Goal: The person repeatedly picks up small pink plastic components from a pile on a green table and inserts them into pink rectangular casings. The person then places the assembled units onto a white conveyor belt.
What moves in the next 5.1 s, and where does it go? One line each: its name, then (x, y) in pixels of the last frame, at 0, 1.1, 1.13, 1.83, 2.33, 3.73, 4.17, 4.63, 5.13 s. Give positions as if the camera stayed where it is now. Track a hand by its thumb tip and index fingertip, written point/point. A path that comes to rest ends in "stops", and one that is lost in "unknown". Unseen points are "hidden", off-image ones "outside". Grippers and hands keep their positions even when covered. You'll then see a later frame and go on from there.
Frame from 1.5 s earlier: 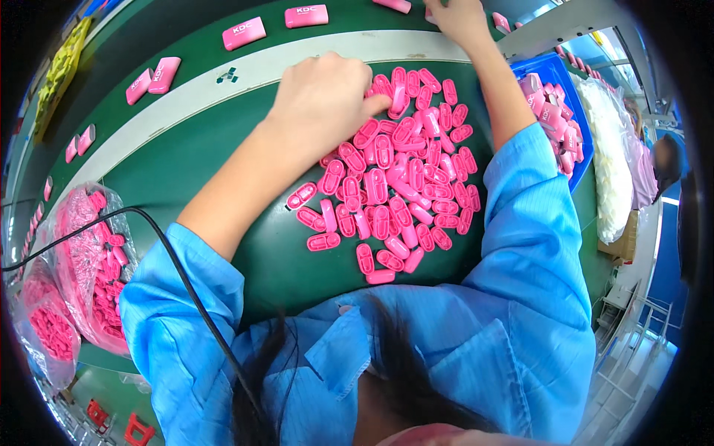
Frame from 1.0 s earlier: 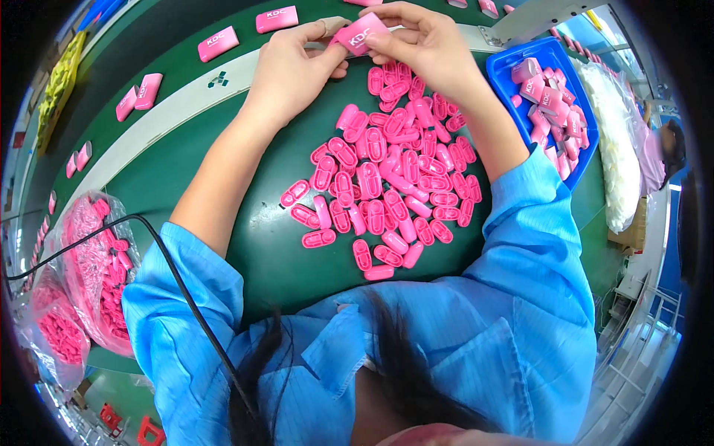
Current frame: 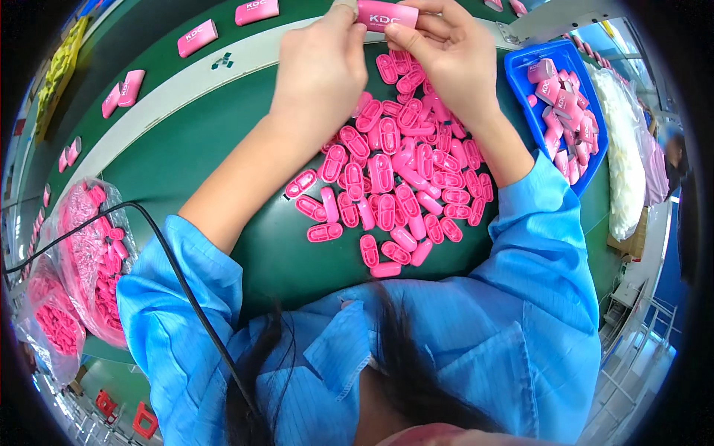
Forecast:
pink KDC casing: (386, 17) outside stops
pink KDC casing: hidden outside outside outside outside outside outside outside (379, 4)
pink oval end cap: hidden hidden hidden (345, 21) (347, 6) (356, 2) hidden hidden hidden
pink oval end cap: hidden hidden hidden hidden hidden hidden hidden (358, 19) (351, 6)
left hand: (353, 33)/(341, 1) (285, 199)/(309, 176) (286, 200)/(309, 179) (346, 26)/(350, 8) (344, 5)/(350, 5) (363, 26)/outside (370, 48)/(339, 40) (366, 29)/(358, 17) (352, 10)/outside
right hand: (392, 31)/(395, 11) (372, 251)/(346, 239) (368, 272)/(343, 265) (345, 40)/(335, 12) outside (384, 11)/outside outside outside (390, 12)/outside

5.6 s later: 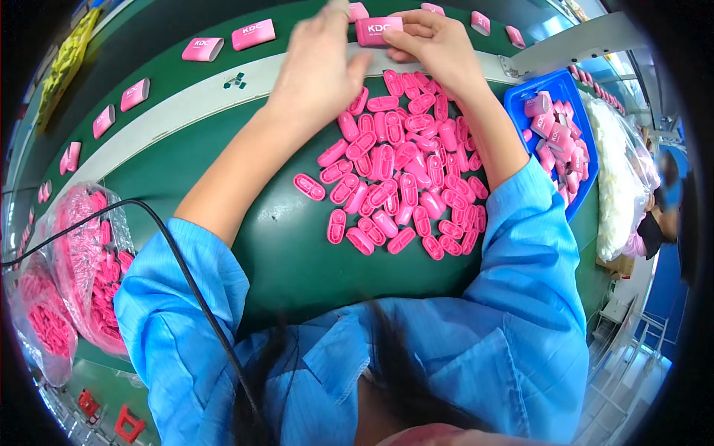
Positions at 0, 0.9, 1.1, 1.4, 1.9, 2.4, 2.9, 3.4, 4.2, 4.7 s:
pink KDC casing: (379, 31) (362, 22) stops
pink KDC casing: (433, 9) (388, 47) (387, 51) (391, 46) (379, 26) (359, 7) stops
pink KDC casing: hidden (463, 21) (463, 21) (463, 21) (463, 21) (427, 8) (397, 37) (387, 45) (359, 19) (313, 20)
pink KDC casing: hidden hidden hidden hidden hidden hidden (469, 23) (469, 23) (469, 23) (441, 16)
pink oval end cap: hidden (355, 42) (355, 42) (363, 40) (357, 24) hidden hidden hidden hidden hidden
pink oval end cap: hidden hidden hidden hidden hidden (330, 87) (364, 47) (357, 35) hidden hidden
pink oval end cap: hidden hidden hidden hidden hidden hidden hidden (313, 119) (313, 119) (328, 81)
left hand: (362, 50)/(350, 13) (359, 45)/(361, 24) (358, 43)/(356, 22) (360, 49)/(352, 23) (341, 49)/(332, 4) (316, 86)/(312, 70) (364, 53)/(367, 39) (350, 46)/(352, 31) (328, 53)/(330, 17) (331, 91)/(340, 67)
right hand: (387, 33)/(388, 21) (390, 48)/(387, 34) (390, 52)/(383, 40) (395, 50)/(390, 32) (377, 31)/(375, 19) (417, 13)/(428, 2) (385, 44)/(384, 37) (386, 49)/(377, 32) (363, 23)/(368, 5) (437, 9)/(443, 5)

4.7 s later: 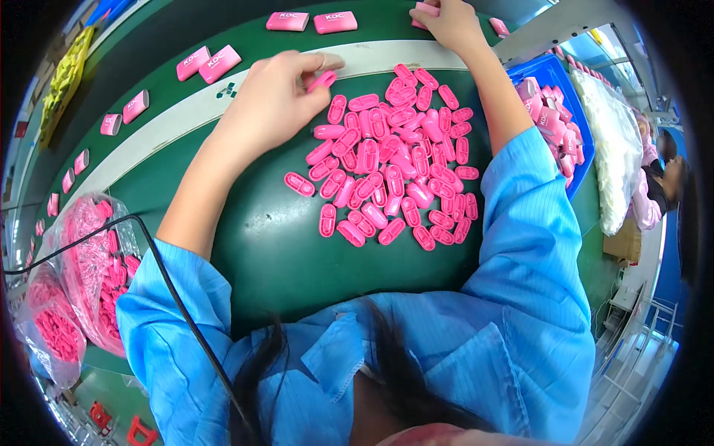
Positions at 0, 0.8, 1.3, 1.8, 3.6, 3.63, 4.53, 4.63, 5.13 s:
pink KDC casing: (424, 14) (375, 45) (361, 33) (299, 32) stops
pink KDC casing: hidden (446, 20) (446, 20) (428, 13) (374, 46) (375, 44) (354, 18) stops
pink KDC casing: hidden hidden hidden hidden (441, 17) (441, 17) (389, 25) (372, 36) (369, 45)
pink oval end cap: (320, 83) (350, 43) (339, 33) hidden hidden hidden hidden hidden hidden
pink oval end cap: hidden hidden hidden (347, 97) (350, 45) (353, 45) hidden hidden hidden
pink oval end cap: hidden hidden hidden hidden hidden hidden (355, 68) (354, 61) (341, 42)
left hand: (324, 92)/(331, 69) (349, 52)/(343, 31) (341, 54)/(327, 17) (347, 99)/(341, 82) (360, 70)/(352, 37) (363, 72)/(353, 37) (349, 81)/(348, 60) (348, 72)/(347, 51) (339, 53)/(339, 39)
right hand: (420, 8)/(426, 3) (384, 49)/(378, 34) (367, 35)/(367, 24) (426, 4)/(434, 0) (378, 51)/(372, 38) (379, 51)/(373, 39) (387, 28)/(387, 13) (370, 41)/(367, 25) (370, 54)/(365, 38)

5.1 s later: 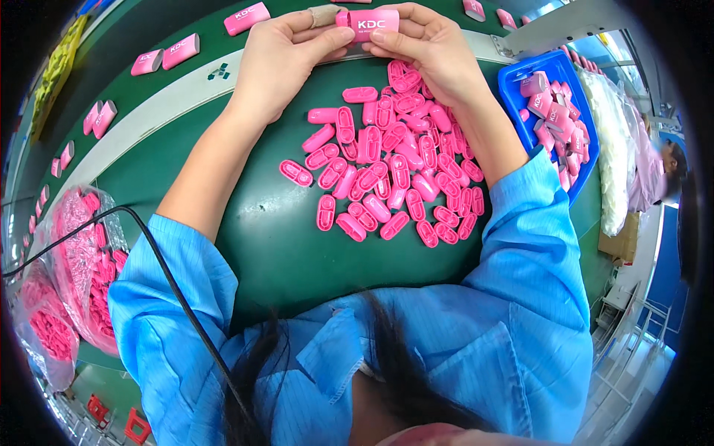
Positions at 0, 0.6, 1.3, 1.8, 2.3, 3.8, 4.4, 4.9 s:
pink KDC casing: (374, 25) (366, 24) outside stops
pink KDC casing: (473, 9) (473, 9) (448, 2) (369, 27) (371, 27) (264, 14) stops
pink KDC casing: hidden hidden hidden (477, 11) (477, 11) (438, 1) (385, 25) (381, 21)
pink oval end cap: (359, 95) (359, 95) (359, 78) (344, 38) (342, 25) hidden hidden hidden
pink oval end cap: hidden hidden hidden (317, 114) (317, 114) hidden (345, 22) (338, 19)
left hand: (340, 34)/(341, 20) (344, 54)/(331, 20) (360, 92)/(367, 64) (345, 37)/(354, 31) (336, 35)/(343, 23) (330, 96)/(321, 81) (342, 21)/(348, 18) (338, 26)/(345, 9)
right hand: (374, 36)/(369, 19) (371, 36)/(369, 15) outside (370, 35)/(365, 19) (372, 36)/(366, 22) (440, 1)/(444, 0) (384, 32)/(376, 21) (379, 32)/(375, 15)

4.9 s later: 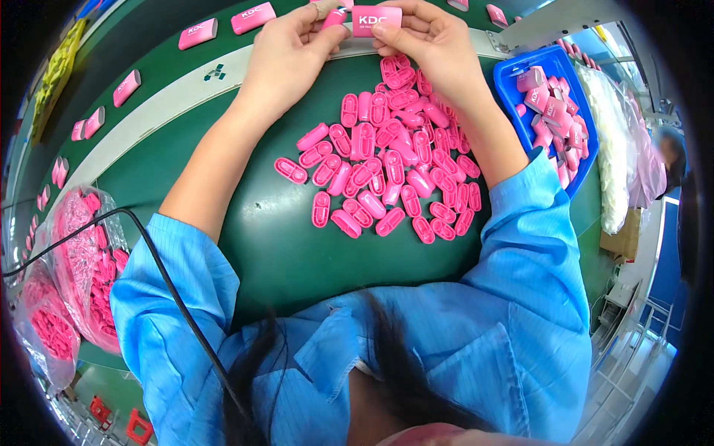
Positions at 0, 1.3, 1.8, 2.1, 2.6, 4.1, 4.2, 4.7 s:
pink KDC casing: (376, 20) (376, 26) outside (282, 10) stops
pink KDC casing: hidden hidden hidden outside outside (362, 20) (358, 23) outside
pink oval end cap: (334, 19) (348, 25) hidden hidden hidden hidden hidden hidden
pink oval end cap: hidden hidden hidden (309, 87) hidden (335, 19) (331, 22) hidden
left hand: (333, 26)/(341, 9) (349, 38)/(352, 15) (324, 76)/(323, 52) (311, 93)/(316, 72) (283, 84)/(324, 67) (338, 35)/(338, 10) (339, 45)/(332, 11) (292, 107)/(309, 77)
right hand: (374, 31)/(371, 14) (383, 35)/(376, 15) outside (323, 191)/(306, 162) (336, 105)/(325, 84) (371, 32)/(362, 17) (367, 35)/(360, 18) outside

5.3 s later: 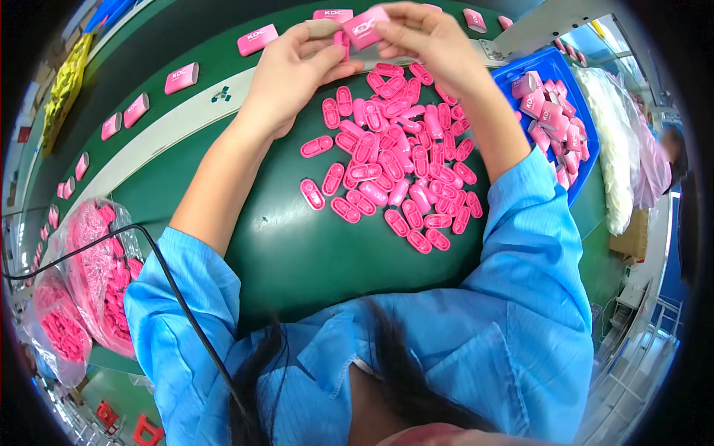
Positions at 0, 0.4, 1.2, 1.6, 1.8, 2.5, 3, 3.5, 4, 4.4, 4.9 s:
pink KDC casing: (366, 27) (358, 44) (346, 18) (329, 18) stops
pink KDC casing: (432, 9) (432, 9) (410, 14) (402, 16) (386, 22) (359, 40) (352, 45) (346, 20) (327, 22) stops
pink KDC casing: hidden hidden hidden hidden hidden (428, 20) (412, 22) (396, 24) (380, 27) (359, 48) (358, 48)
pink oval end cap: hidden hidden hidden (345, 96) (333, 66) (335, 36) (334, 39) hidden hidden hidden hidden
pink oval end cap: hidden hidden hidden hidden (327, 116) (327, 116) (327, 116) (327, 116) (336, 57) (335, 47) (335, 47)
left hand: (342, 52)/(342, 32) (333, 48)/(325, 25) (327, 43)/(330, 14) (334, 95)/(354, 76) (329, 71)/(345, 53) (327, 47)/(330, 29) (328, 57)/(322, 33) (317, 53)/(299, 43) (345, 67)/(339, 50) (327, 53)/(331, 32) (335, 58)/(334, 30)
right hand: (379, 26)/(377, 19) (373, 43)/(364, 35) (361, 18)/(361, 14) (396, 11)/(402, 7) (388, 21)/(389, 14) (365, 48)/(361, 35) (364, 54)/(367, 35) (361, 13)/(367, 8) (385, 23)/(386, 15) (372, 49)/(364, 39) (373, 50)/(367, 32)

